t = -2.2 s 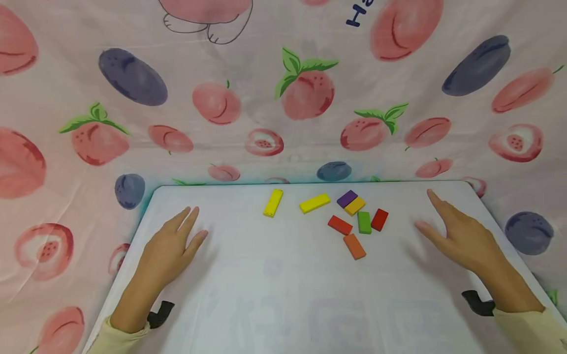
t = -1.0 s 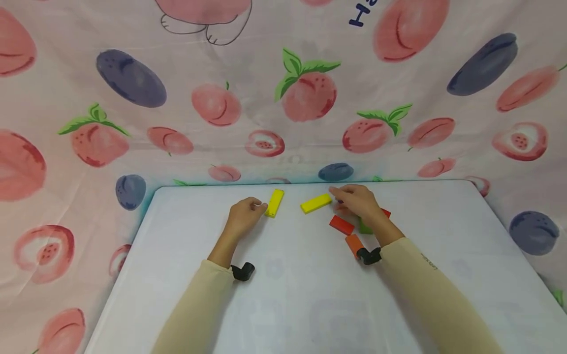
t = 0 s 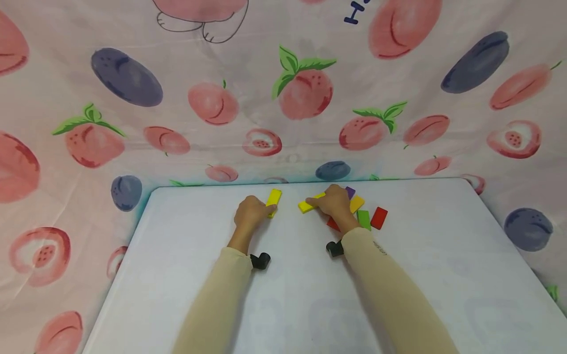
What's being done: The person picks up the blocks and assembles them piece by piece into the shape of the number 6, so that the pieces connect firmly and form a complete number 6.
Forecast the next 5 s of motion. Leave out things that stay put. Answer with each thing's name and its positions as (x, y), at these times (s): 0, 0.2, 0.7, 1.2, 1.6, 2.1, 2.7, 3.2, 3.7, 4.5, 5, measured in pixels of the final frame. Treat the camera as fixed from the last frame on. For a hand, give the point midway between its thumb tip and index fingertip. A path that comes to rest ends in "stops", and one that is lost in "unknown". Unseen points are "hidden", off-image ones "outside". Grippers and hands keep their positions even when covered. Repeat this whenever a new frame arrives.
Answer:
long yellow block: (273, 203) (274, 203) (263, 213) (256, 225) (257, 233) (260, 234) (262, 235) stops
long yellow block: (313, 203) (313, 203) (311, 209) (302, 205) (292, 210) (281, 205) (277, 203) stops
left hand: (270, 210) (271, 212) (262, 217) (261, 217) (262, 222) (261, 222) (262, 225) (263, 225) (265, 226) (265, 234) (265, 232)
right hand: (318, 198) (318, 200) (316, 201) (300, 196) (294, 197) (285, 198) (283, 195) (283, 195) (281, 196) stops

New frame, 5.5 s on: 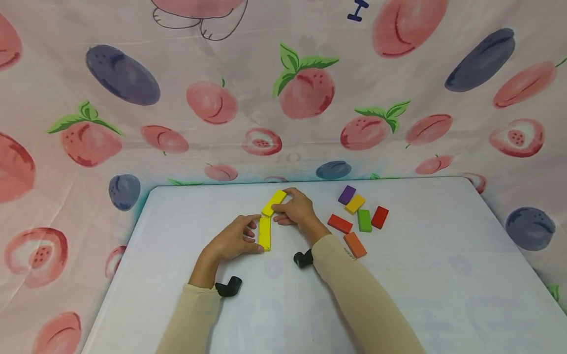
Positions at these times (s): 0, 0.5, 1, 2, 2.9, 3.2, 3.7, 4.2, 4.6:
red block: (340, 224) (340, 224) (340, 224) (340, 224) (338, 224) (338, 224) (338, 226) (327, 225) (315, 229)
right hand: (278, 198) (279, 197) (291, 192) (334, 216) (339, 222) (338, 223) (335, 225) (323, 222) (314, 226)

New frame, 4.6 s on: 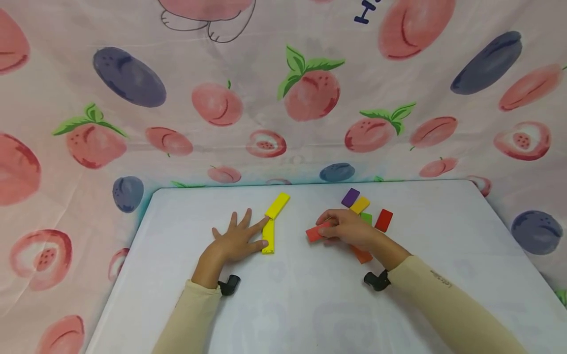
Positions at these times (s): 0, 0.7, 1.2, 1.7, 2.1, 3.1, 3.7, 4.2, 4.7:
red block: (319, 232) (297, 247) (293, 254) (291, 255) stops
right hand: (318, 228) (301, 240) (298, 245) stops

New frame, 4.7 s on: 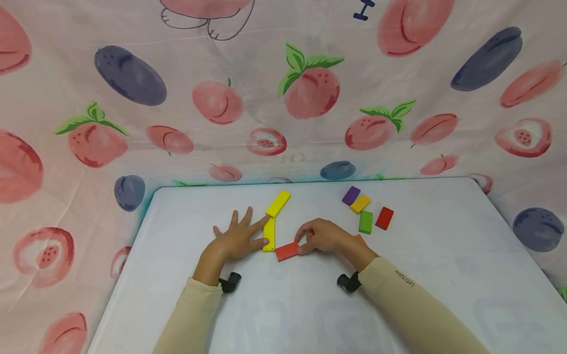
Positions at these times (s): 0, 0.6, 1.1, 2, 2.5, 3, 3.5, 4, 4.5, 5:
orange block: (361, 240) (361, 240) (361, 240) (361, 240) (359, 247) (359, 248) (356, 251) (347, 252) (335, 254) (325, 257)
right hand: (298, 246) (299, 237) (323, 220) (359, 236) (360, 242) (359, 244) (356, 245) (344, 245) (332, 247) (323, 251)

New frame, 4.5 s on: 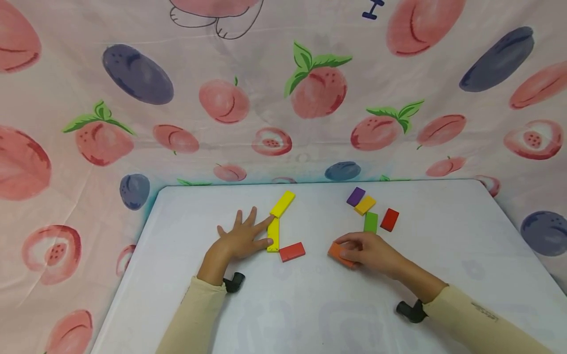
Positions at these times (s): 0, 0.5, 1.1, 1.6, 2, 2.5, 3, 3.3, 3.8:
orange block: (342, 256) (331, 258) (324, 254) (321, 253) stops
right hand: (337, 248) (328, 252) (321, 248) (317, 246) (316, 246) (316, 245) (323, 249) stops

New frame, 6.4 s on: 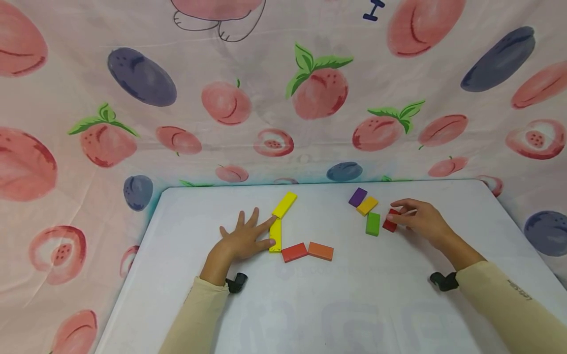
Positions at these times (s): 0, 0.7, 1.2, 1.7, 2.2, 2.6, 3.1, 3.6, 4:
red block: (392, 220) (393, 220) (393, 220) (402, 220) (389, 229) (376, 241) (357, 257) (344, 264) (341, 270)
right hand: (389, 211) (393, 215) (393, 217) (398, 213) (385, 219) (370, 230) (354, 244) (343, 252) (339, 258)

